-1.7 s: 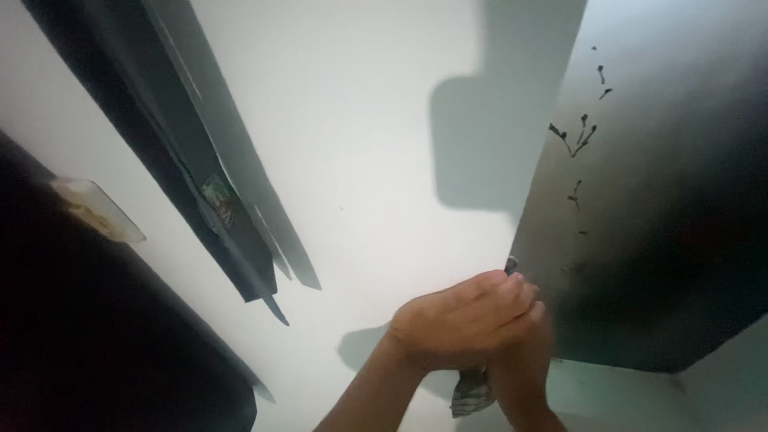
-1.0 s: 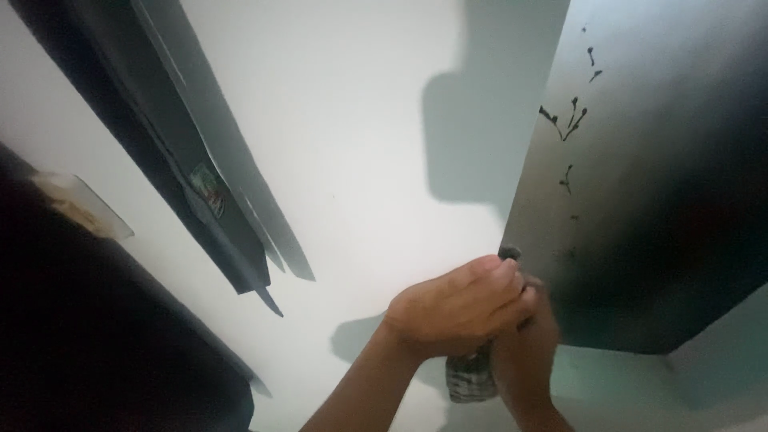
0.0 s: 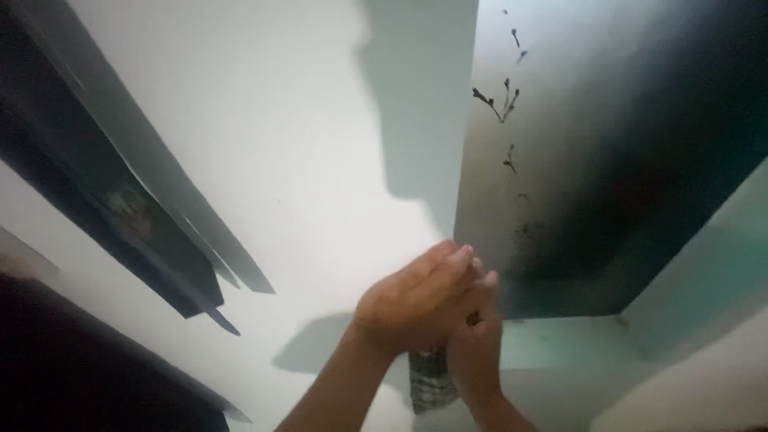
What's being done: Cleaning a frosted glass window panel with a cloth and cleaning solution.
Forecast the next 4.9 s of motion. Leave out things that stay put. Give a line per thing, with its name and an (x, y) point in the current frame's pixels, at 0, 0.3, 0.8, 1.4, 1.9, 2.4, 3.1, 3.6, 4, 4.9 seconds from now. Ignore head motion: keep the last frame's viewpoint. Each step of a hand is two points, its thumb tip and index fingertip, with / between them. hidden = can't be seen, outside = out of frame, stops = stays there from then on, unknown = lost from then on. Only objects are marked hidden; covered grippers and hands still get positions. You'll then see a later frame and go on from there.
dark patterned cleaning cloth: (430, 372) (431, 380) (433, 385) (430, 382) (440, 382) (477, 362) (437, 367) (484, 359) (504, 354) (479, 340)
left hand: (482, 299)/(490, 278) (477, 296)/(485, 278) (474, 292)/(471, 278) (472, 299)/(469, 288) (470, 295)/(460, 292) (471, 293)/(457, 292) (464, 286)/(458, 286) (471, 284)/(458, 284) (465, 277)/(459, 282) (473, 295)/(460, 290)
right hand: (458, 292)/(461, 289) (448, 316)/(444, 322) (450, 328)/(447, 333) (443, 327)/(442, 335) (441, 342)/(451, 340) (481, 342)/(491, 330) (441, 329)/(449, 325) (486, 337)/(489, 321) (510, 326)/(515, 314) (487, 345)/(485, 329)

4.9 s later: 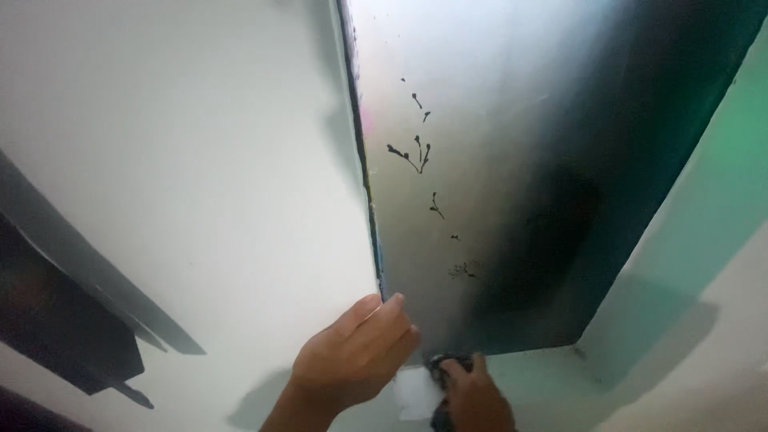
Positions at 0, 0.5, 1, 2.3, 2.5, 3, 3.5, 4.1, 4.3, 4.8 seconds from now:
dark patterned cleaning cloth: (442, 378) (432, 392) (434, 398) (494, 395) (517, 391) (517, 389) (488, 401) (524, 384) (497, 392) (488, 393)
left hand: (412, 337)/(401, 333) (411, 330)/(400, 326) (407, 328)/(394, 327) (404, 327)/(393, 326) (403, 325)/(394, 325) (406, 323)/(396, 324) (486, 359)/(492, 333) (482, 406)/(469, 364) (478, 403)/(467, 371) (473, 405)/(460, 370)
right hand: (449, 383)/(448, 365) (434, 367)/(434, 354) (439, 378)/(438, 362) (494, 368)/(492, 350) (519, 362)/(515, 347) (517, 355)/(519, 343) (491, 359)/(491, 340) (532, 353)/(529, 339) (500, 368)/(494, 347) (493, 357)/(491, 340)

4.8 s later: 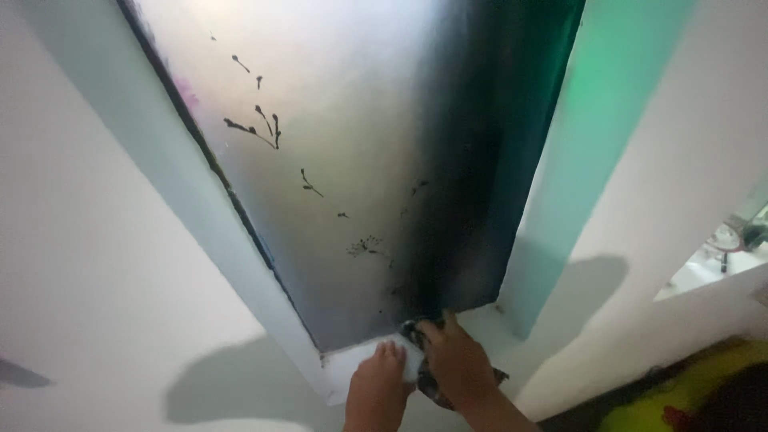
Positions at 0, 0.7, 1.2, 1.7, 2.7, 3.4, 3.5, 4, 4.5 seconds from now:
dark patterned cleaning cloth: (426, 372) (456, 364) (431, 373) (461, 362) (460, 359) (400, 360) (422, 363) (472, 350) (480, 322)
left hand: (413, 386)/(399, 353) (414, 388)/(403, 348) (410, 393)/(394, 354) (402, 390)/(396, 353) (402, 382)/(398, 354) (400, 375)/(393, 356) (403, 383)/(397, 355) (403, 391)/(398, 362) (403, 395)/(393, 365)
right hand: (428, 336)/(426, 318) (460, 339)/(461, 328) (433, 343)/(426, 332) (471, 333)/(469, 327) (464, 334)/(465, 328) (401, 354)/(399, 342) (421, 348)/(421, 337) (474, 341)/(468, 318) (471, 333)/(484, 315)

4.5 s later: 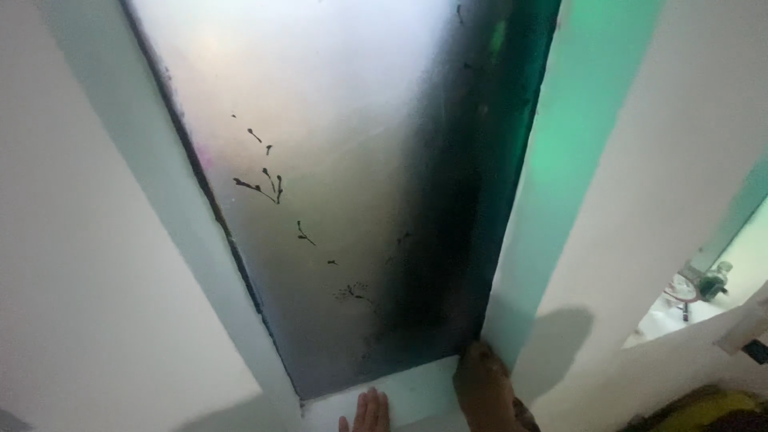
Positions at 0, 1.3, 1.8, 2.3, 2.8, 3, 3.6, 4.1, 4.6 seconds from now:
dark patterned cleaning cloth: (473, 356) (481, 352) (480, 374) (484, 374) (473, 398) (471, 396) (444, 400) (446, 382) (463, 380)
left hand: outside/(385, 400) (396, 430)/(390, 393) (400, 431)/(396, 397) (398, 429)/(396, 399) (395, 417)/(392, 395) (400, 430)/(396, 404) (412, 425)/(402, 388) (406, 416)/(397, 381) (405, 419)/(398, 387)
right hand: (464, 368)/(476, 349) (481, 376)/(478, 357) (480, 394)/(483, 374) (486, 378)/(490, 346) (480, 403)/(488, 368) (470, 409)/(482, 373) (442, 409)/(447, 378) (447, 392)/(453, 359) (456, 391)/(473, 352)

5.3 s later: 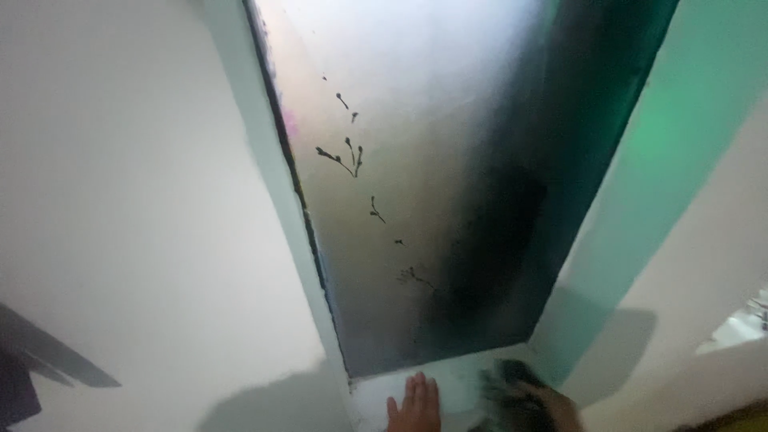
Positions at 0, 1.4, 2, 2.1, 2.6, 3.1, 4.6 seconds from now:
dark patterned cleaning cloth: (512, 396) (538, 389) (474, 409) (495, 397) (469, 400) (489, 285) hidden
left hand: (434, 408)/(432, 380) (436, 396)/(434, 360) (439, 404)/(432, 368) (438, 406)/(433, 369) (437, 406)/(431, 368) (443, 392)/(441, 362) unknown
right hand: (526, 394)/(525, 379) (527, 397)/(540, 368) (468, 422)/(471, 387) (484, 412)/(489, 379) (468, 414)/(476, 380) (485, 306)/(497, 273) unknown

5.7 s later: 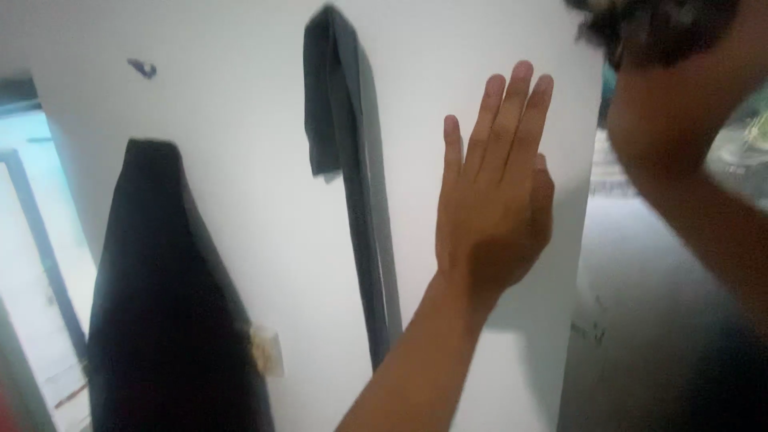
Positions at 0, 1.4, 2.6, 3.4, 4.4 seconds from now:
dark patterned cleaning cloth: (654, 26) (649, 197) (670, 266) (663, 296) (662, 305)
left hand: (537, 162)/(544, 101) (598, 148)/(574, 60) (632, 185)/(593, 76) (636, 199)/(590, 84) (640, 211)/(595, 111)
right hand: (661, 80)/(713, 28) (624, 194)/(627, 176) (638, 265)/(643, 244) (630, 280)/(650, 275) (629, 298)/(653, 279)

